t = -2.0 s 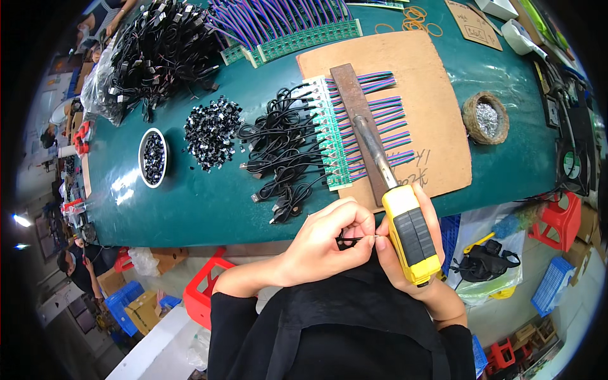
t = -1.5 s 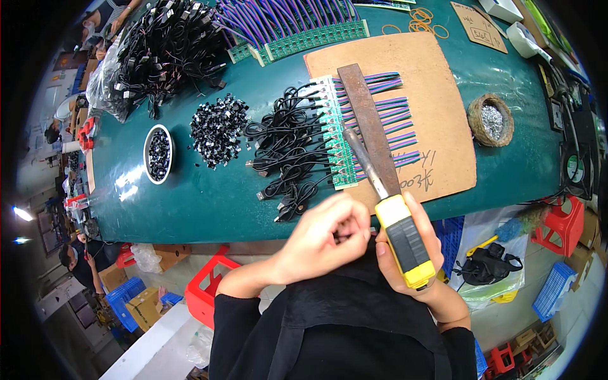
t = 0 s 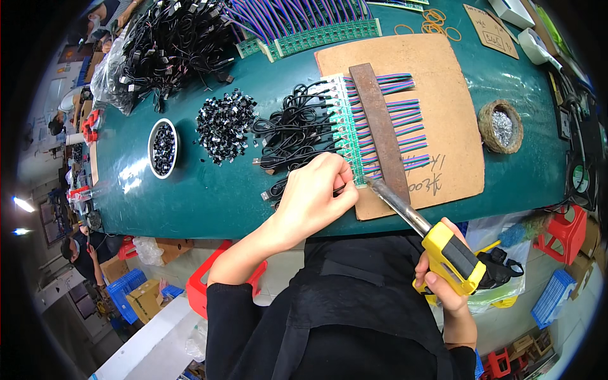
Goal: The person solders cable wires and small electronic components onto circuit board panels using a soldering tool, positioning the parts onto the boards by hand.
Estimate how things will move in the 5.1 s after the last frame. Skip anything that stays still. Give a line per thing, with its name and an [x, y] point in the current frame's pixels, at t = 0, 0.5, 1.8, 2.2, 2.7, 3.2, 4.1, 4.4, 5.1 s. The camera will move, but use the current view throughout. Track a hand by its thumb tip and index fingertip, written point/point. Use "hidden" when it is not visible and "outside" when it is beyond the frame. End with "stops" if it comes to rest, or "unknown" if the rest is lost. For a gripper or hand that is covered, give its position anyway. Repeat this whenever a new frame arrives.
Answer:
yellow soldering gun: [449, 255] [447, 250] [447, 252] [445, 251] [468, 248] [460, 185] [458, 143] [454, 141] [446, 143]
green circuit panel with purple wires and black cables: [346, 130] [346, 130] [346, 130] [346, 130] [346, 130] [342, 132] [197, 111] [70, 171] [134, 179]
left hand: [348, 185]/[343, 179] [349, 183]/[342, 178] [335, 188]/[345, 179] [335, 186]/[348, 177] [334, 186]/[348, 178] [336, 189]/[348, 180] [146, 161]/[131, 167] [69, 212]/[66, 218] [263, 79]/[251, 78]
right hand: [427, 274]/[440, 219] [427, 272]/[437, 216] [426, 271]/[437, 218] [425, 270]/[434, 219] [441, 266]/[461, 211] [452, 188]/[486, 148] [450, 163]/[472, 113] [453, 165]/[470, 113] [446, 163]/[465, 111]

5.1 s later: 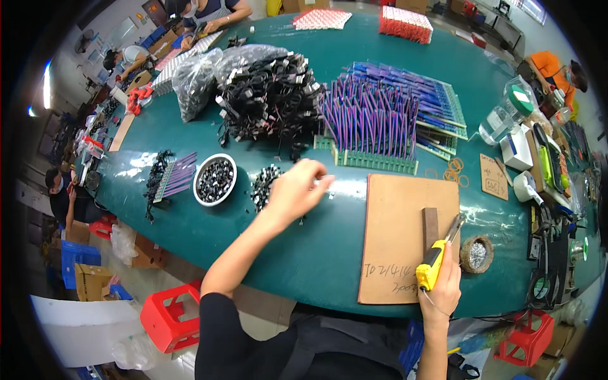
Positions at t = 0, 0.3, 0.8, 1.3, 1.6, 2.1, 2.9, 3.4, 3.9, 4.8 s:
yellow soldering gun: [432, 263] [429, 267] [429, 263] [428, 263] [435, 265] [432, 273] [463, 266] [444, 289] [417, 285] [410, 278]
rusty flat metal bar: [431, 239] [431, 239] [431, 239] [431, 239] [431, 239] [424, 244] [389, 255] stops
green circuit panel with purple wires: [378, 161] [378, 161] [380, 166] [368, 165] [358, 249] [365, 255] stops
left hand: [329, 180]/[319, 173] [356, 168]/[344, 160] [360, 164]/[347, 151] [348, 144]/[339, 138] [369, 196]/[366, 196] [376, 214]/[367, 198] [336, 202]/[332, 198] [360, 213]/[359, 211] [352, 213]/[353, 211] [353, 215]/[352, 209]
right hand: [428, 276]/[451, 244] [424, 279]/[449, 248] [425, 275]/[450, 245] [425, 275]/[449, 245] [431, 279]/[456, 245] [420, 280]/[454, 250] [458, 277]/[484, 240] [431, 298]/[430, 273] [400, 297]/[402, 272] [392, 288]/[395, 270]

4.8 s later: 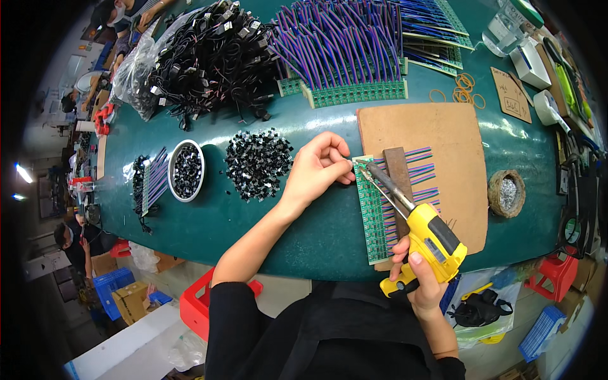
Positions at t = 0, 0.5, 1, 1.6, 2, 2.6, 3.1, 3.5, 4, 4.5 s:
yellow soldering gun: [434, 237] [431, 237] [433, 239] [443, 244] [447, 244] [440, 246] [436, 244] [430, 244] [432, 249] [439, 250]
left hand: [349, 163]/[345, 154] [352, 163]/[346, 152] [351, 164]/[346, 153] [353, 165]/[349, 155] [285, 140]/[284, 134] [345, 167]/[348, 163] [351, 170]/[344, 153] stops
right hand: [413, 254]/[414, 227] [405, 255]/[418, 214] [407, 254]/[424, 214] [421, 259]/[425, 229] [426, 260]/[434, 224] [419, 263]/[422, 229] [414, 261]/[421, 227] [406, 261]/[421, 218] [409, 263]/[412, 238] [417, 267]/[418, 239]

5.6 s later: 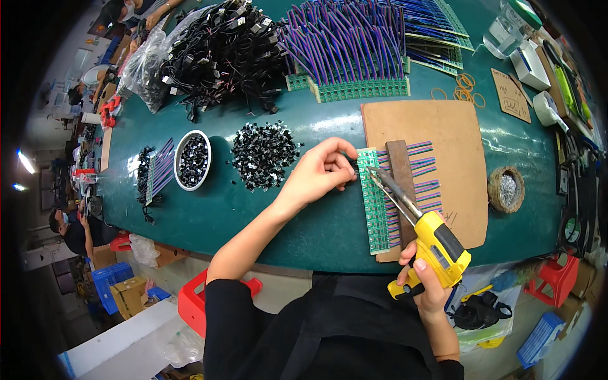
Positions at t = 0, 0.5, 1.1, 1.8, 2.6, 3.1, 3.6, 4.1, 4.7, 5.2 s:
left hand: [352, 171]/[354, 160] [355, 171]/[348, 150] [356, 171]/[349, 151] [327, 155]/[324, 149] [351, 176]/[350, 171] [356, 177]/[348, 160] [356, 177]/[348, 159] [356, 177]/[348, 159] [357, 176]/[348, 160] [295, 155]/[295, 148]
right hand: [419, 261]/[424, 228] [412, 258]/[411, 233] [412, 260]/[427, 220] [424, 263]/[428, 232] [419, 267]/[428, 228] [414, 266]/[416, 238] [409, 268]/[423, 228] [413, 270]/[415, 243] [417, 268]/[425, 237] [425, 269]/[428, 241]

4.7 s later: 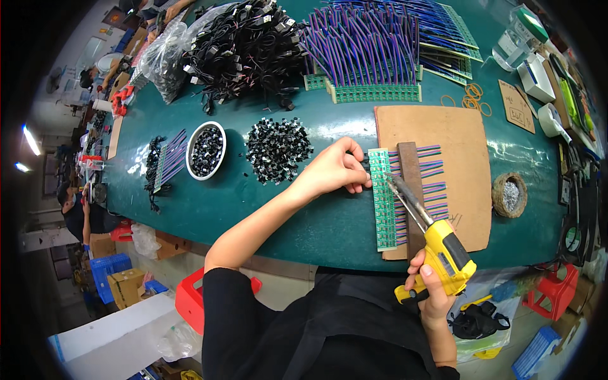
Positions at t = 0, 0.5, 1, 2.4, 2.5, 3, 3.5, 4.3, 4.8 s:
yellow soldering gun: [447, 253] [451, 253] [450, 256] [440, 257] [439, 256] [439, 259] [458, 262] [551, 275] [480, 262]
small black electronic component: hidden hidden [359, 174] [371, 184] stops
left hand: [368, 175]/[360, 160] [310, 151]/[310, 144] [353, 170]/[357, 169] [368, 184]/[366, 174] [369, 183]/[366, 174] [369, 183]/[367, 174] [370, 182]/[368, 174] [310, 168]/[308, 161] [355, 174]/[354, 172]
right hand: [423, 266]/[431, 236] [430, 267]/[434, 241] [429, 269]/[442, 232] [420, 271]/[426, 238] [418, 270]/[425, 239] [418, 272]/[433, 234] [434, 272]/[438, 250] [540, 276]/[566, 246] [461, 277]/[471, 239]

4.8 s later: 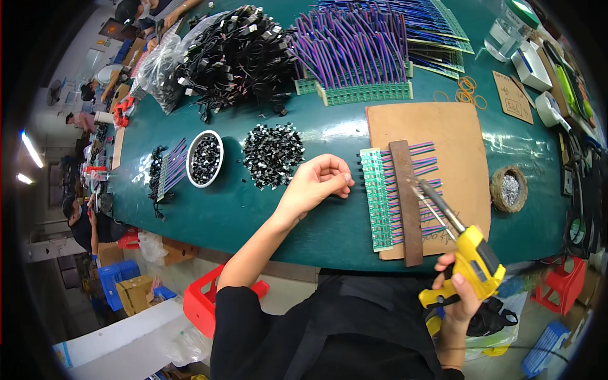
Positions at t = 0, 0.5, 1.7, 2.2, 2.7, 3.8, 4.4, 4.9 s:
yellow soldering gun: [478, 258] [444, 259] [439, 259] [437, 263] [449, 263] [446, 266] [441, 265] [441, 269]
small black electronic component: [350, 179] [365, 193] hidden [366, 194] [365, 192] hidden hidden hidden
left hand: [348, 175]/[346, 173] [362, 190]/[355, 175] unknown
right hand: [458, 275]/[468, 235] [426, 275]/[434, 237] [421, 276]/[421, 251] [416, 279]/[424, 246] [424, 281]/[441, 239] [427, 284]/[434, 244] [421, 282]/[423, 251] [419, 285]/[428, 248]

